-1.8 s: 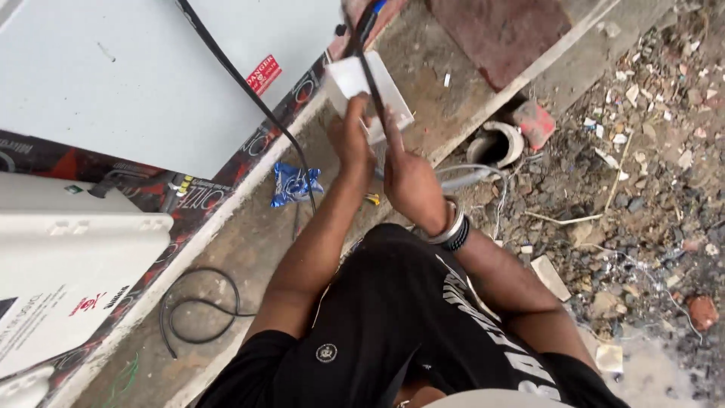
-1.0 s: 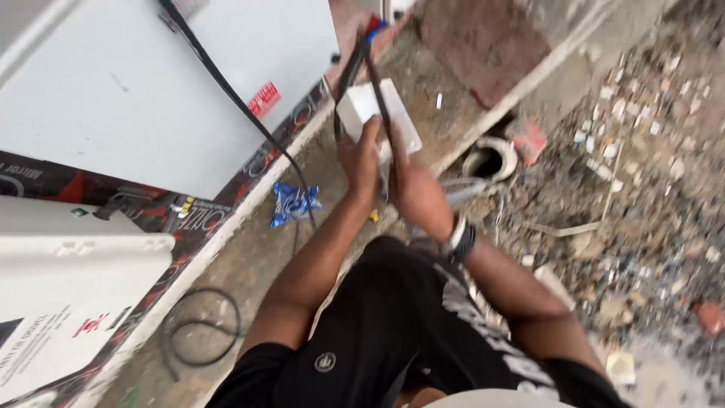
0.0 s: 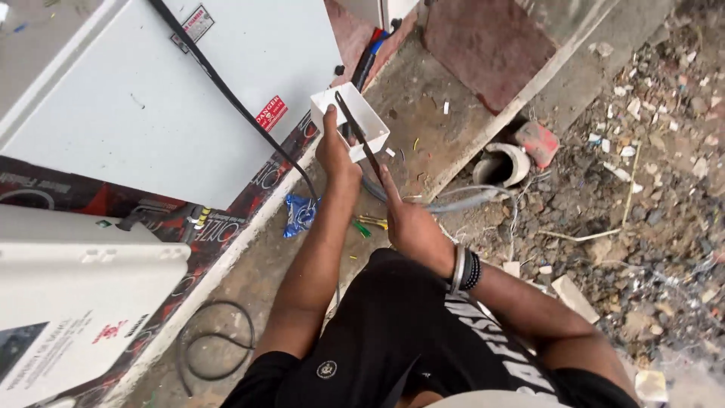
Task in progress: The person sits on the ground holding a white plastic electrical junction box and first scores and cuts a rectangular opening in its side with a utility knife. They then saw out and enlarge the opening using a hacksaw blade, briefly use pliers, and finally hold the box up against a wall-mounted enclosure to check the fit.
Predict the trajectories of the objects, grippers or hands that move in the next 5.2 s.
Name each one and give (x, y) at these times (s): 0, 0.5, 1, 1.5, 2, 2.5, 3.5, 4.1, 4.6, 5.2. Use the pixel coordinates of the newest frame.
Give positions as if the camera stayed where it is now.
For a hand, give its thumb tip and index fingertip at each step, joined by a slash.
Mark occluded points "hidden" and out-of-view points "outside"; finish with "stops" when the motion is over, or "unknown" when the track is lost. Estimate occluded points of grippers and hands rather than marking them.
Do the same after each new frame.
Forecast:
white plastic junction box: (351, 120) (373, 125) (362, 128) (375, 158) (357, 177) (338, 198) (336, 163) (354, 139) (373, 106) (379, 110)
long flat metal file: (361, 141) (366, 103) (382, 158) (403, 211) (386, 218) (427, 171) hidden hidden hidden hidden
red-handled pliers: hidden hidden hidden hidden hidden hidden (469, 292) (493, 260) (454, 191) (421, 159)
left hand: (332, 109)/(344, 116) (359, 119)/(367, 137) (346, 114)/(352, 117) (370, 151)/(369, 154) (344, 170)/(345, 184) (321, 198)/(326, 204) (322, 192)/(321, 150) (345, 171)/(337, 124) (365, 150)/(355, 107) (372, 148)/(360, 103)
right hand: (391, 205)/(390, 155) (386, 186)/(392, 147) (402, 215)/(407, 174) (430, 250)/(433, 214) (416, 245)/(413, 228) (449, 204)/(447, 192) (469, 292)/(460, 276) (494, 261)/(489, 256) (443, 199)/(442, 198) (423, 178)/(417, 145)

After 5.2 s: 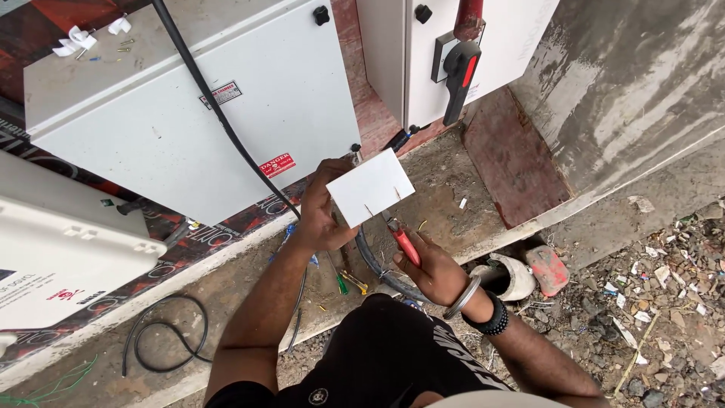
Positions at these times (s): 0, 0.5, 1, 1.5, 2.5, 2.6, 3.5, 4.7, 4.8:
white plastic junction box: (369, 188) (374, 194) (370, 199) (337, 159) (384, 246) (386, 250) (298, 223) (260, 256) (255, 235)
red-handled pliers: (400, 238) (401, 238) (402, 243) (400, 235) (436, 223) (432, 224) (372, 277) (324, 292) (323, 293)
left hand: (354, 218)/(355, 177) (358, 225)/(357, 183) (357, 226)/(357, 187) (325, 180)/(320, 171) (389, 222)/(369, 235) (388, 222)/(375, 241) (291, 235)/(292, 218) (262, 275)/(258, 239) (235, 243)/(249, 232)
right hand: (395, 257)/(403, 224) (395, 257)/(400, 232) (395, 259)/(399, 231) (398, 260)/(396, 228) (425, 245)/(423, 230) (419, 242)/(417, 232) (360, 281)/(363, 279) (320, 314)/(337, 284) (321, 313)/(338, 281)

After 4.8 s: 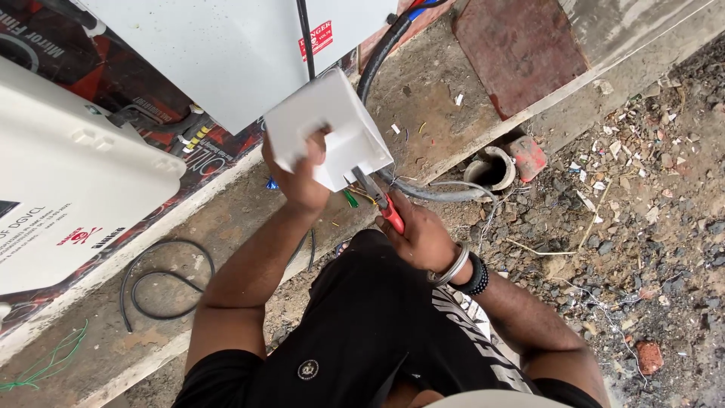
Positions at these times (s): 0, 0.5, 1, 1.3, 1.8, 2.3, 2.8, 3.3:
white plastic junction box: (328, 129) (309, 104) (299, 158) (299, 238) (300, 249) (305, 265) (317, 179) (375, 49)
red-handled pliers: (381, 202) (412, 206) (409, 193) (410, 183) stops
green-handled screwdriver: (350, 197) (350, 197) (350, 197) (350, 197) (342, 185) (350, 220) (384, 183) (457, 25)
left hand: (309, 141)/(315, 129) (257, 89)/(285, 94) (265, 153)/(286, 156) (276, 232)/(288, 243) (276, 245)/(287, 249) (273, 260)/(284, 266) (333, 201)/(326, 195) (404, 118)/(409, 96)
right hand: (381, 223)/(391, 189) (413, 193)/(403, 192) (399, 195)/(400, 201) (403, 194)/(418, 187) (347, 204)/(352, 193) (358, 236)/(353, 227) (382, 192)/(373, 199) (427, 72)/(411, 46)

